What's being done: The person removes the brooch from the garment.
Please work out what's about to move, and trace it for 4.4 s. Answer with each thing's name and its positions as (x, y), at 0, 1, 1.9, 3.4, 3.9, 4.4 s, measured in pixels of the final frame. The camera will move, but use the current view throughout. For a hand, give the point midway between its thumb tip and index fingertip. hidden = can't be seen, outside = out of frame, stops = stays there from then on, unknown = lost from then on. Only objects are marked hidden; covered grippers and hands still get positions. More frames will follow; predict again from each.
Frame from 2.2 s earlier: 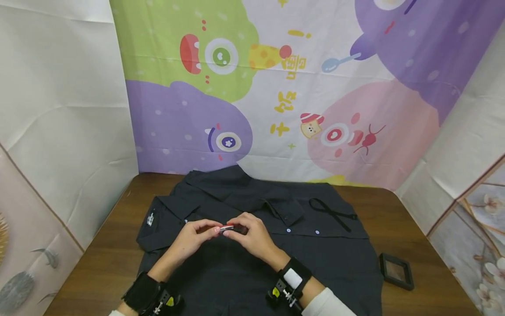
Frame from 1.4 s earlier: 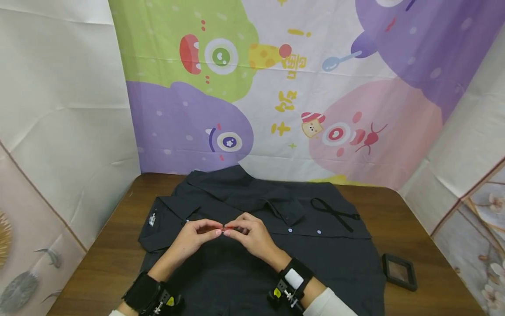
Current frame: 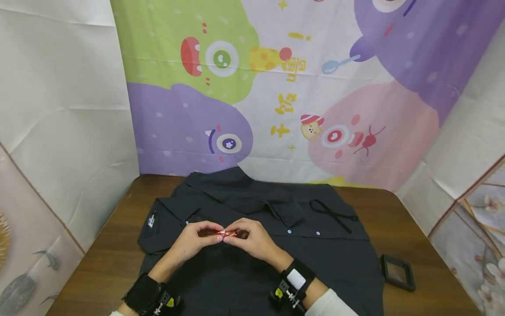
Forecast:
round red brooch: (227, 233) (228, 234) (230, 233) (239, 230) (244, 227) (247, 225)
right hand: (224, 232) (225, 233) (226, 233) (235, 230) (240, 227) (243, 225)

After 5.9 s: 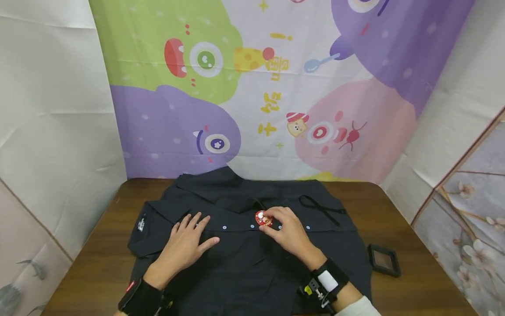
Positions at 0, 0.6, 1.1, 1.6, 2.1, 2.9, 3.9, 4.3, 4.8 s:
round red brooch: (264, 219) (279, 218) (295, 218) (301, 219) (308, 218) (333, 221) (362, 226) (373, 234) (383, 242)
left hand: (213, 224) (210, 225) (207, 240) (204, 249) stops
right hand: (258, 219) (273, 219) (288, 218) (293, 219) (302, 218) (324, 219) (351, 224) (361, 232) (371, 238)

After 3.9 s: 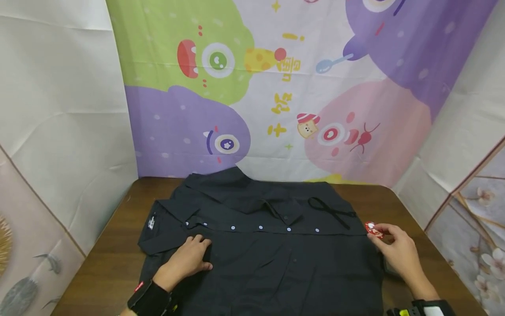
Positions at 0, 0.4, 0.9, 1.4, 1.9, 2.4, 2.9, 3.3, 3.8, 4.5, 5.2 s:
round red brooch: (374, 230) (385, 239) (396, 247) (400, 255) (398, 262) (396, 263) stops
right hand: (362, 228) (372, 236) (383, 243) (387, 249) (384, 256) (383, 256) (385, 255) (385, 255) (386, 254) (384, 253) (386, 250)

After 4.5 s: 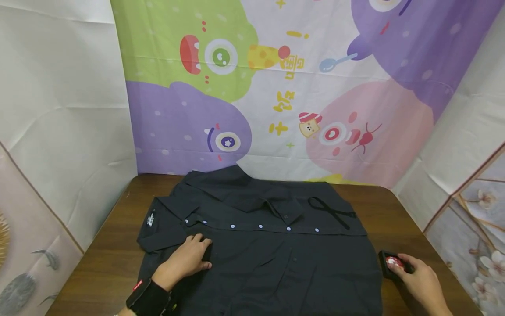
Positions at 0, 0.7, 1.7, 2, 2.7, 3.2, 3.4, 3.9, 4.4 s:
right hand: (384, 253) (386, 250) (381, 238) (375, 234) (358, 224) (347, 220) (342, 220) (329, 214) (325, 214)

